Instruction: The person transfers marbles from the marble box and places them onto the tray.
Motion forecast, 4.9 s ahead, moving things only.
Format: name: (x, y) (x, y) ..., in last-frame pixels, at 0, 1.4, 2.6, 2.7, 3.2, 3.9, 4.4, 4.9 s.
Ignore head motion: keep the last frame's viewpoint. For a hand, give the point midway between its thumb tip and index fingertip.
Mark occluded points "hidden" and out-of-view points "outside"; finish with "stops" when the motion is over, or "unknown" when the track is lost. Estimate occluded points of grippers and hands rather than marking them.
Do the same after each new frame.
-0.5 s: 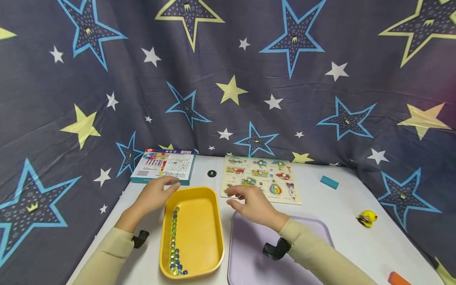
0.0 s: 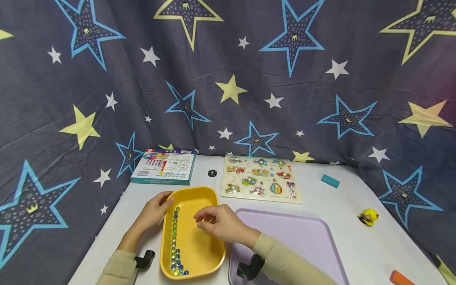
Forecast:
blue glass marble: hidden hidden hidden hidden (200, 227) (250, 209) (244, 217) (244, 219)
right hand: (202, 224) (185, 267) (182, 266) (181, 262) (204, 231) (255, 213) (250, 219) (250, 221)

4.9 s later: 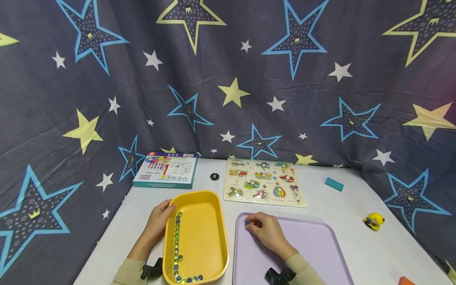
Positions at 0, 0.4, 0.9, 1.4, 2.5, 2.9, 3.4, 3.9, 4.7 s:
right hand: (253, 225) (253, 225) (255, 222) (240, 219) (185, 261) (187, 269) (187, 276) (189, 282) (191, 259)

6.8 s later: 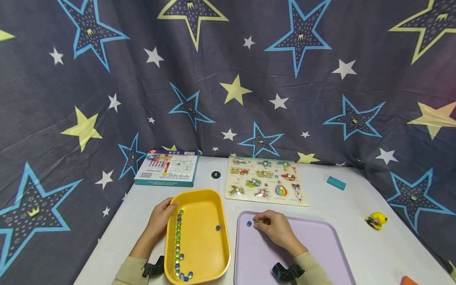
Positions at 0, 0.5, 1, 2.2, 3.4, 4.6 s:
right hand: (262, 224) (262, 225) (262, 225) (207, 238) (188, 280) (195, 247)

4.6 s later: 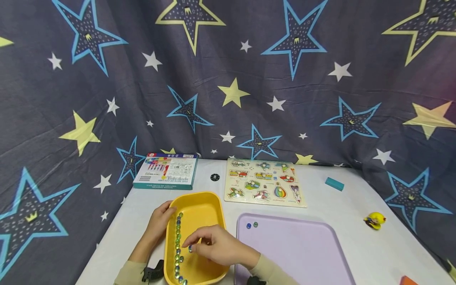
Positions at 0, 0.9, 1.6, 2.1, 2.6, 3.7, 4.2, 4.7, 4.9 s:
blue glass marble: (190, 249) (265, 213) (264, 223) stops
right hand: (194, 249) (270, 213) (270, 224) (268, 226) (268, 226) (267, 226) (263, 221) (226, 233) (209, 246)

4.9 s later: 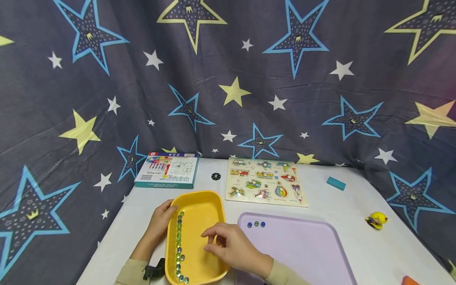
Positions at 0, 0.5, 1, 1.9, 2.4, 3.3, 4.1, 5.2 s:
blue glass marble: hidden hidden hidden hidden (258, 213) (270, 223) hidden (270, 226)
right hand: (209, 245) (186, 262) (186, 278) (196, 250) (262, 216) (276, 226) (272, 221) (185, 275)

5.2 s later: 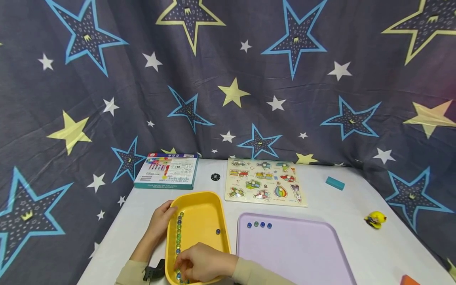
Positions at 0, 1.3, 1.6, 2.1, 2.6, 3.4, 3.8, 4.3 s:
blue glass marble: hidden hidden (250, 229) (252, 234) (252, 235) (257, 240) (261, 244) (261, 244)
right hand: (185, 276) (229, 233) (253, 231) (257, 237) (257, 239) (222, 237) (185, 271) (185, 281)

